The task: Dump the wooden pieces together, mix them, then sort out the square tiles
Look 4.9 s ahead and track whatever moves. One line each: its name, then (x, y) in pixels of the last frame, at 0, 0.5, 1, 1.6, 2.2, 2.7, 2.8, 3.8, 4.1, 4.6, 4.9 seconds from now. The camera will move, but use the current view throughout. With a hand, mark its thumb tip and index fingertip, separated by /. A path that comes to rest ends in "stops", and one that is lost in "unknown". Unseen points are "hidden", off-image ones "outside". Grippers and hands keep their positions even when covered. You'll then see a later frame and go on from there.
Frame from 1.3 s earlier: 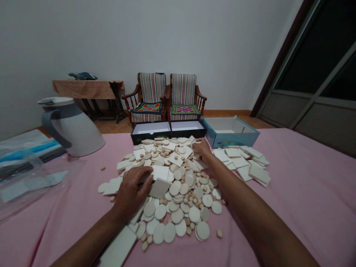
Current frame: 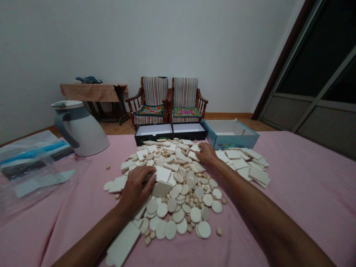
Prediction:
square wooden tile: (195, 148) (216, 152) hidden hidden hidden hidden hidden hidden hidden hidden hidden
square wooden tile: (193, 156) (193, 156) (202, 152) (206, 153) hidden hidden hidden hidden hidden hidden hidden
square wooden tile: hidden hidden hidden (195, 154) (197, 151) (217, 157) (218, 156) hidden hidden hidden hidden
square wooden tile: hidden hidden hidden hidden (199, 166) (199, 166) (199, 166) (228, 151) (229, 153) hidden hidden
square wooden tile: hidden hidden hidden hidden hidden hidden hidden (195, 167) (195, 167) (208, 152) (226, 153)
right hand: (199, 152)/(200, 148) (211, 152)/(210, 147) (203, 156)/(206, 150) (205, 154)/(204, 152) (200, 149)/(201, 149) (218, 152)/(215, 151) (204, 168)/(198, 161) (226, 152)/(225, 148) (198, 171)/(193, 161) (208, 157)/(207, 148) (222, 151)/(222, 142)

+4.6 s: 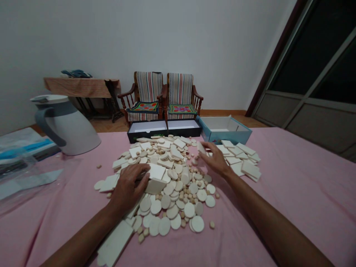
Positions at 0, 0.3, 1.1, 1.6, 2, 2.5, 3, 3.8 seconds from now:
square wooden tile: (201, 148) (219, 149) hidden hidden hidden hidden hidden hidden
square wooden tile: hidden hidden (199, 157) (228, 145) (228, 145) hidden hidden hidden
square wooden tile: hidden hidden (176, 153) (176, 153) (177, 153) (223, 145) (229, 146) hidden
square wooden tile: hidden hidden hidden hidden hidden (175, 157) (175, 157) (206, 141)
right hand: (202, 154)/(201, 145) (215, 147)/(215, 138) (205, 151)/(206, 154) (203, 149)/(199, 148) (174, 161)/(173, 151) (218, 147)/(225, 139) (187, 161)/(180, 155) (205, 145)/(204, 140)

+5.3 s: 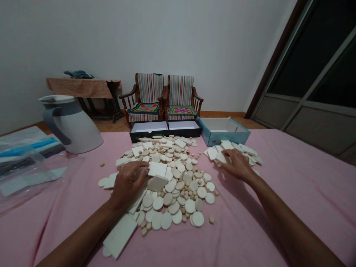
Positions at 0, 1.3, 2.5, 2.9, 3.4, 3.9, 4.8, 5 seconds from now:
square wooden tile: (158, 170) (159, 170) (213, 169) stops
square wooden tile: hidden hidden hidden (168, 143) (191, 146) (219, 162) hidden hidden
left hand: (147, 170)/(148, 166) (151, 172)/(153, 162) (193, 150)/(194, 145) (168, 149)/(168, 143) (194, 150)/(191, 146) (209, 156)/(207, 147) (153, 159)/(155, 158) (153, 161)/(156, 160)
right hand: (220, 161)/(221, 153) (229, 158)/(226, 156) (236, 157)/(232, 154) (232, 158)/(229, 155) (233, 158)/(229, 155) (233, 158)/(229, 155) (188, 145)/(185, 139) (189, 146)/(188, 140)

